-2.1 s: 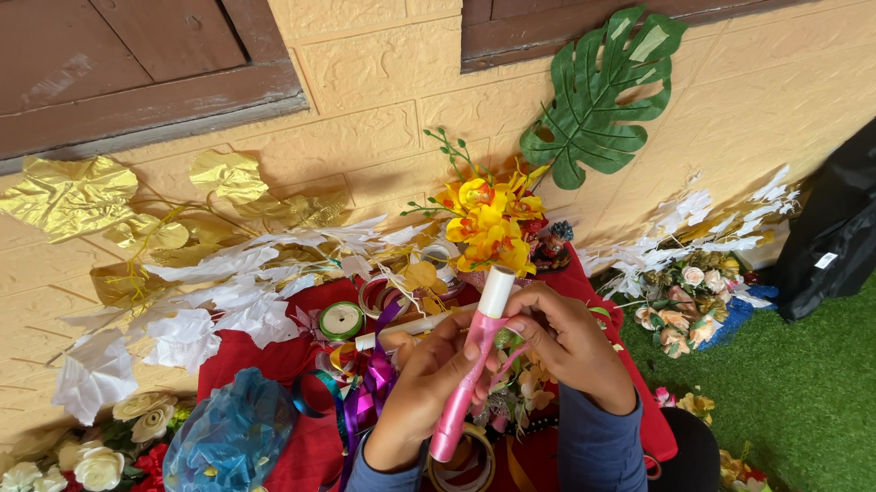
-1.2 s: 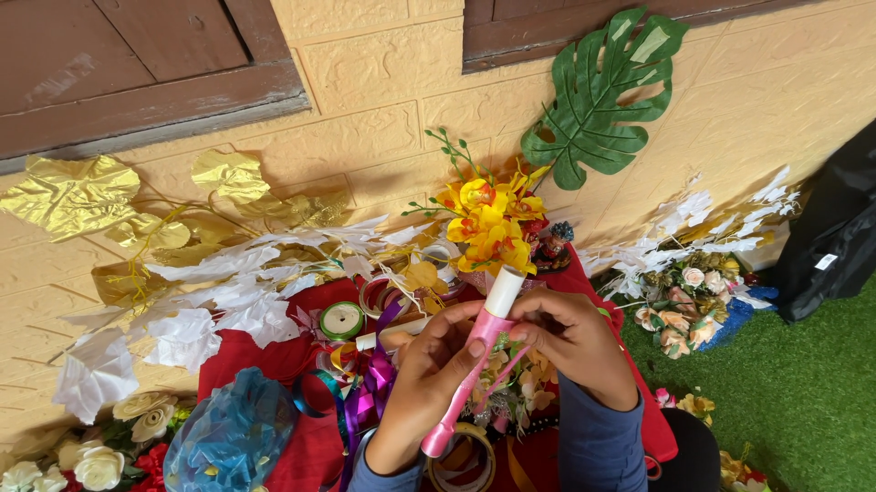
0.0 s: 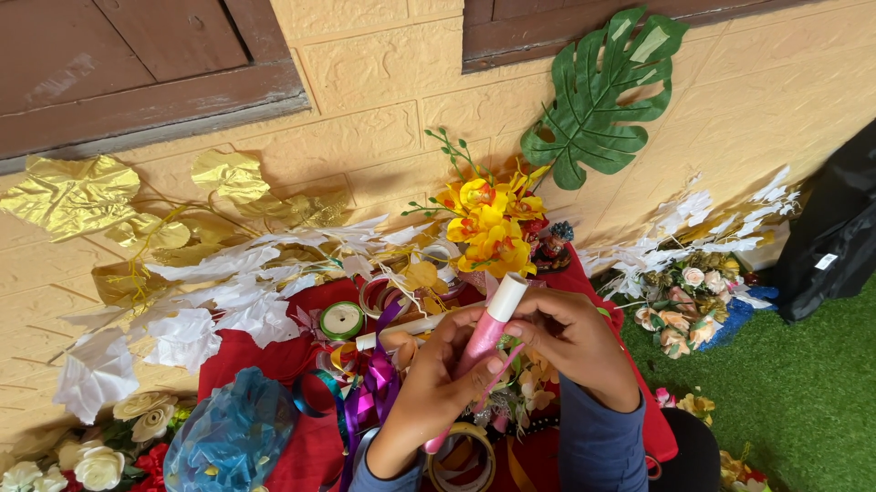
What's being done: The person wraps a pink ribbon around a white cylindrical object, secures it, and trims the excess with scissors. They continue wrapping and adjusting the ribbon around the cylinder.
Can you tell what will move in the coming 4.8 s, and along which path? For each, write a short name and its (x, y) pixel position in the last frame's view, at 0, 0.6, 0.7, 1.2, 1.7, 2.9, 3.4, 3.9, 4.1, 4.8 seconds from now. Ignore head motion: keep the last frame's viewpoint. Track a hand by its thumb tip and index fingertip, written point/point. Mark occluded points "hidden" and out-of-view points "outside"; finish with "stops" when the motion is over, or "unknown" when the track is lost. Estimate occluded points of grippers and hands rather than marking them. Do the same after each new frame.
left hand: (499, 361)/(494, 315) (490, 357)/(492, 323) (486, 356)/(492, 326) (488, 358)/(494, 334) (484, 356)/(492, 330) (491, 365)/(491, 315) (496, 366)/(495, 335) (483, 353)/(496, 325) (478, 345)/(495, 323) (469, 342)/(498, 341)
right hand: (507, 329)/(499, 318) (506, 339)/(495, 333) (506, 341)/(497, 338) (519, 330)/(516, 328) (515, 333)/(511, 328) (510, 326)/(501, 321) (517, 338)/(507, 327) stops

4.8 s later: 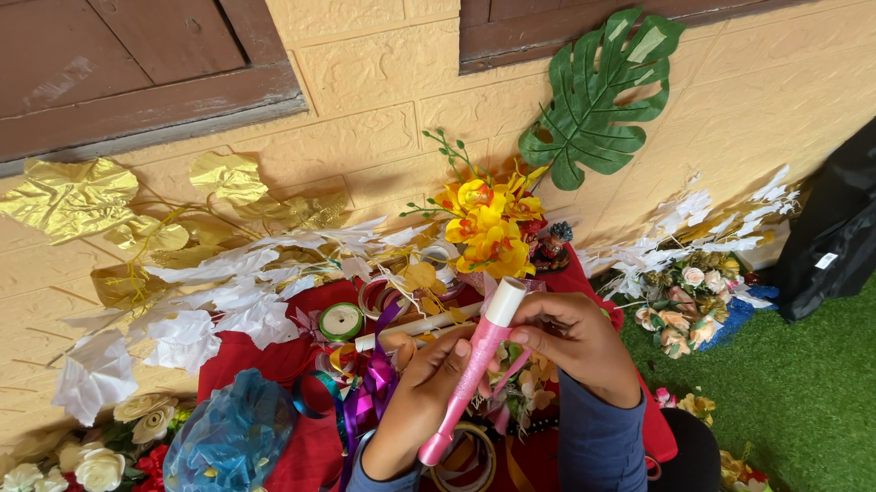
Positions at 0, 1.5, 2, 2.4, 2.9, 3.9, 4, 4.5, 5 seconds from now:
left hand: (468, 342)/(498, 342) (485, 352)/(483, 306) (481, 351)/(494, 310) (475, 345)/(489, 308) (495, 359)/(495, 313) (481, 341)/(503, 323) (482, 341)/(504, 337) (487, 352)/(499, 359) (499, 362)/(495, 328)

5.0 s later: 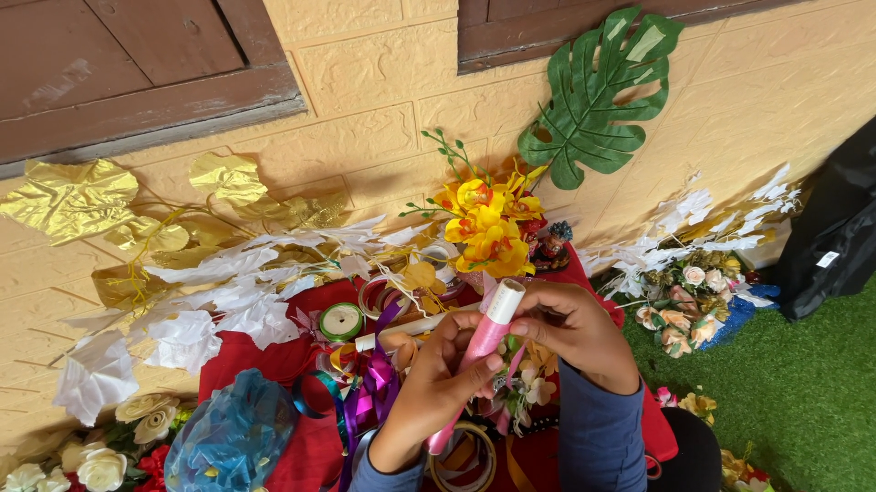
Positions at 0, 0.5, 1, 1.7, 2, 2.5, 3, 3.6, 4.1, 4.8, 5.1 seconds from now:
left hand: (498, 359)/(494, 325) (491, 346)/(498, 317) (475, 342)/(487, 304) (469, 334)/(477, 306) (470, 335)/(481, 311) (489, 350)/(487, 316) (489, 350)/(490, 317) (486, 343)/(488, 312) (484, 340)/(488, 307) (476, 336)/(487, 315) (501, 359)/(491, 318)

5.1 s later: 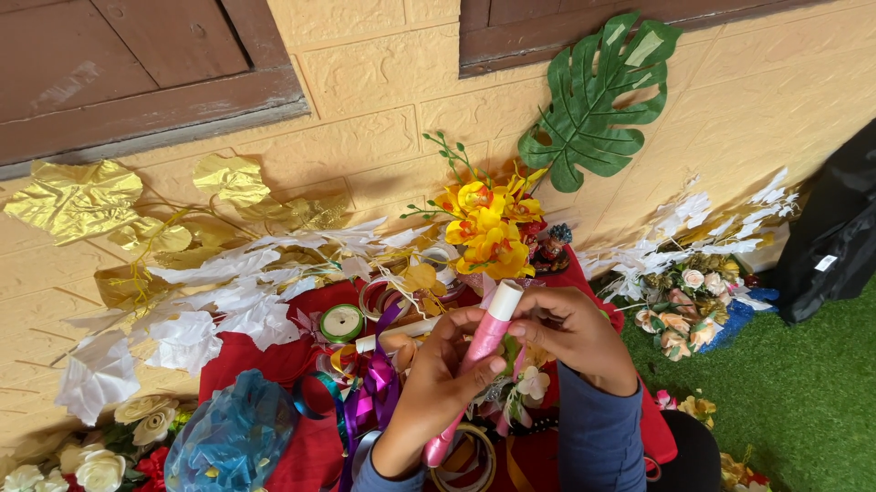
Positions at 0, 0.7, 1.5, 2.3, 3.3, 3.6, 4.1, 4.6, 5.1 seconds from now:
pink ribbon: (520, 355) (519, 353) (521, 354) (518, 356) (507, 328) (506, 322) (510, 333) (514, 338) (511, 340)
left hand: (502, 361)/(491, 320) (483, 344)/(495, 313) (479, 340)/(491, 315) (495, 353)/(485, 317) (476, 346)/(466, 304) (476, 337)/(475, 301) (472, 332)/(467, 296) (502, 352)/(486, 309) (494, 337)/(487, 310)

